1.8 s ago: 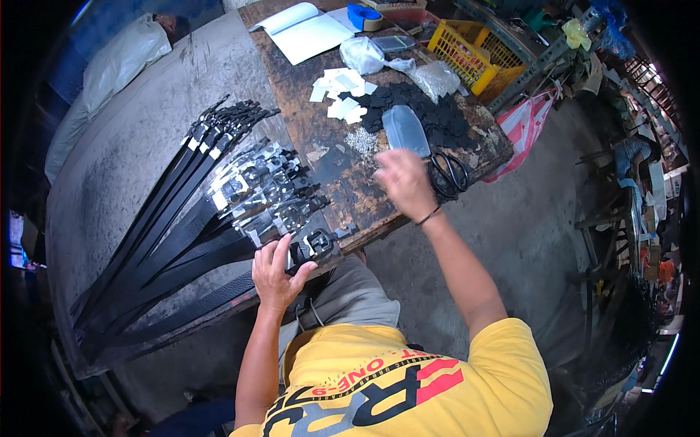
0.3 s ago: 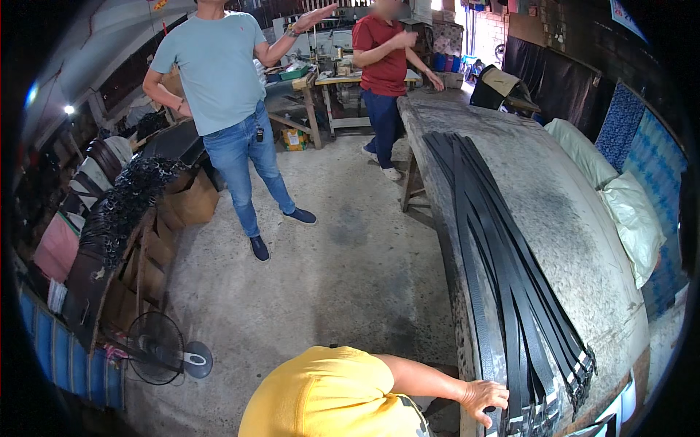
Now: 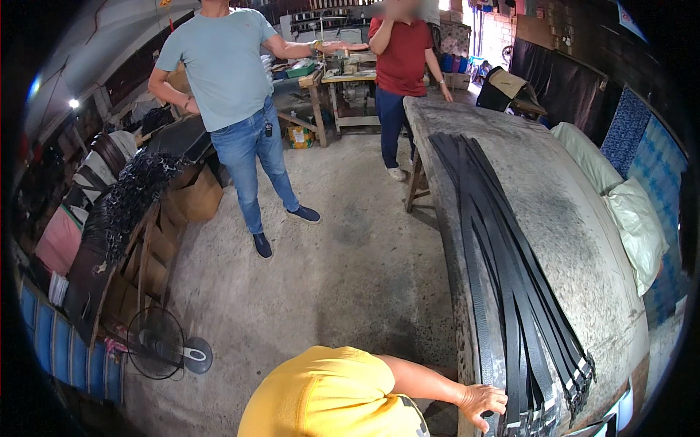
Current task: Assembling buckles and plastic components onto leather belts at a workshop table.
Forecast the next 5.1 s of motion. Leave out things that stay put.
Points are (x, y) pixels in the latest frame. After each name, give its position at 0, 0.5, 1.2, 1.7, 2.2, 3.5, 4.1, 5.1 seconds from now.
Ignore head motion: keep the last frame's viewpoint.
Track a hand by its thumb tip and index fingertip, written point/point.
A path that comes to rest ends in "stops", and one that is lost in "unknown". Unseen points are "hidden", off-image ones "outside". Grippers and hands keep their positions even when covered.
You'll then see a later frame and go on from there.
right hand: outside outside outside outside outside outside/(548, 433) (544, 425)/(555, 418) (560, 398)/(575, 387)

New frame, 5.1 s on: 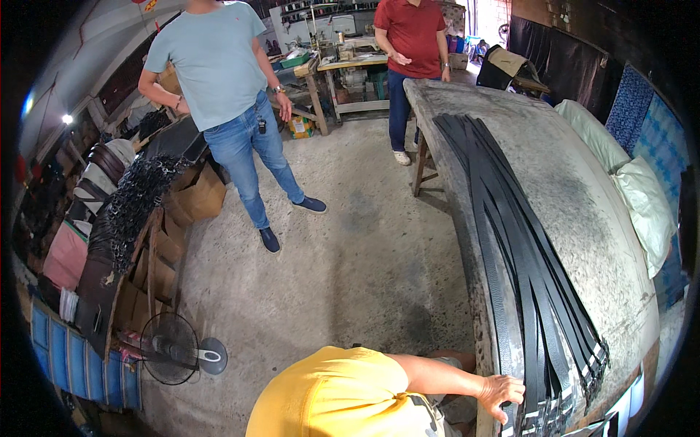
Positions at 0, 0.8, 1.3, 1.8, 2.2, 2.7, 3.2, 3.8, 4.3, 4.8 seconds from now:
clear plastic sleeve: hidden hidden (534, 427) (533, 406) (530, 410) (508, 432) (510, 414) (492, 420) (498, 422) (483, 427)
left hand: (501, 423)/(512, 402) (495, 428)/(511, 409) (523, 420)/(523, 420) (528, 394)/(526, 395) (519, 402)/(520, 401) (511, 421)/(515, 414) (507, 415)/(524, 406) (471, 429)/(481, 419) (491, 424)/(523, 414) (515, 413)/(518, 416)
right hand: (576, 385)/(590, 374) (586, 376)/(602, 364) outside (508, 434)/(513, 423) (506, 435)/(517, 427) outside (516, 427)/(515, 425) (496, 426)/(496, 424) (504, 420)/(520, 410) (510, 420)/(517, 420)

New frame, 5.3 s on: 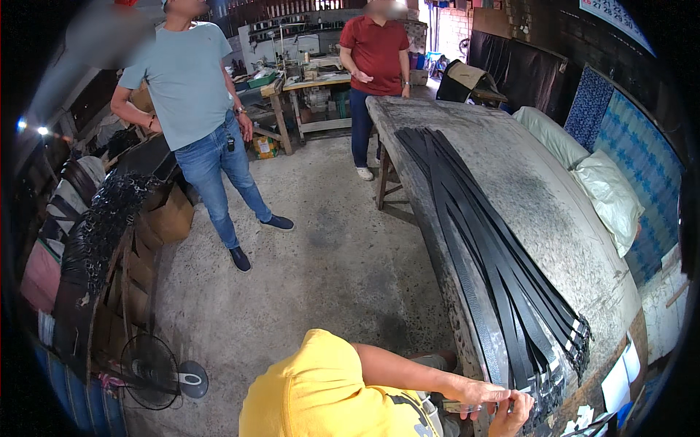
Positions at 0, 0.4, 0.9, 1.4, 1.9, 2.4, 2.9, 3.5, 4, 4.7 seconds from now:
clear plastic sleeve: (472, 406) (473, 402) (476, 408) (478, 406) (480, 401) (502, 384) (526, 363) (519, 372) (461, 420) (521, 397)
left hand: (509, 385)/(507, 400) (503, 401)/(506, 403) (505, 407)/(498, 420) (506, 403)/(505, 410) (500, 404)/(503, 407) (487, 419)/(485, 420) (524, 369)/(537, 371) (517, 366)/(526, 387) (467, 435)/(459, 435) (521, 379)/(523, 366)
right hand: (504, 393)/(512, 389) (503, 402)/(507, 396) (509, 398)/(513, 393) (502, 402)/(507, 396) (504, 400)/(508, 395) (475, 425)/(475, 417) (474, 399)/(499, 383) (441, 412)/(477, 395) (468, 432)/(487, 407) (514, 410)/(545, 391)

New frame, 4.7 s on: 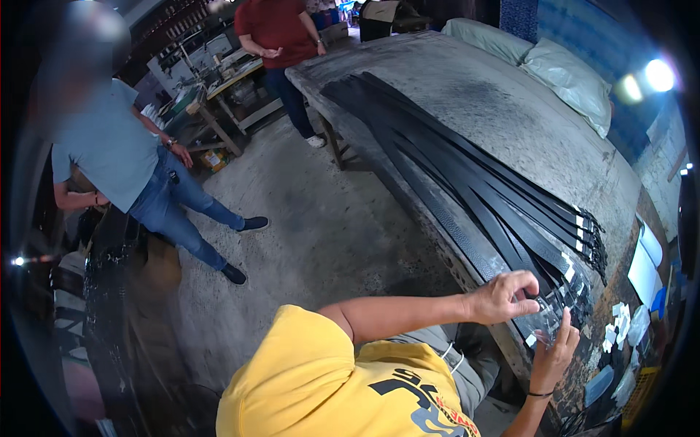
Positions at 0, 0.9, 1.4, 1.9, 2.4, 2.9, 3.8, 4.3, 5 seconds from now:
clear plastic sleeve: (542, 321) (513, 321) (496, 321) (486, 303) (479, 314) (461, 302) (454, 295) (462, 290) (465, 249)
left hand: (535, 305)/(533, 288) (496, 317)/(516, 299) (491, 306)/(495, 307) (461, 305)/(490, 281) (467, 302)/(485, 280) (460, 295)/(476, 278) (455, 294)/(464, 267) (451, 289)/(462, 271) (459, 257)/(457, 235)
right hand: (541, 335)/(567, 307) (521, 329)/(543, 296) (508, 322)/(520, 286) (507, 295)/(504, 284) (606, 226)/(616, 199) (562, 227)/(560, 186) (616, 211)/(619, 189) (595, 151)/(592, 128) (457, 284)/(463, 234)

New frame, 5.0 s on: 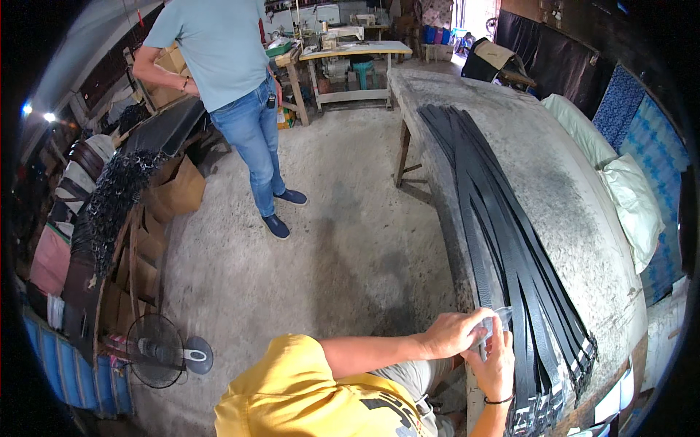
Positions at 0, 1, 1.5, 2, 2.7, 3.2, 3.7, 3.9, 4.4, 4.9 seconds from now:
clear plastic sleeve: (490, 328) (491, 380) (488, 419) (513, 406) (502, 427) outside outside outside outside outside
left hand: (482, 332)/(490, 313) (504, 385)/(508, 347) (504, 430)/(527, 403) (514, 425)/(548, 397) (513, 427)/(525, 430) outside outside/(500, 432) outside/(507, 433) outside outside
right hand: (467, 355)/(496, 315) (483, 402)/(496, 393) (481, 433)/outside outside/(501, 428) outside/(503, 425) outside outside outside outside outside

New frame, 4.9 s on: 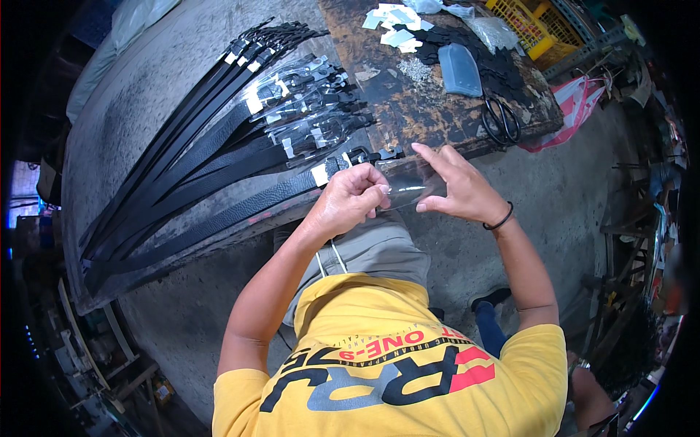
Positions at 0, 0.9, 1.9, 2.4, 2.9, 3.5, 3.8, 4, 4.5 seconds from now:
clear plastic sleeve: (407, 184) (389, 182) (419, 165) (406, 160) (382, 170) (376, 170) (371, 177) (369, 184) (351, 185)
black leather belt with buckle: (224, 217) (224, 217) (224, 217) (220, 223) (213, 224) (210, 229) (212, 228) (208, 235) (201, 235)
left hand: (387, 192)/(387, 189) (377, 187)/(383, 179) (350, 189)/(337, 156) (347, 188)/(331, 153) (351, 199)/(337, 158) (347, 196)/(331, 154) (351, 203)/(338, 163) (341, 198)/(342, 171) (343, 192)/(346, 167)
right hand: (426, 200)/(421, 146) (403, 211)/(394, 156) (429, 185)/(442, 143) (421, 183)/(432, 139) (393, 193)/(392, 143) (387, 198)/(393, 147) (376, 202)/(382, 150) (376, 209)/(377, 157) (360, 206)/(353, 158)

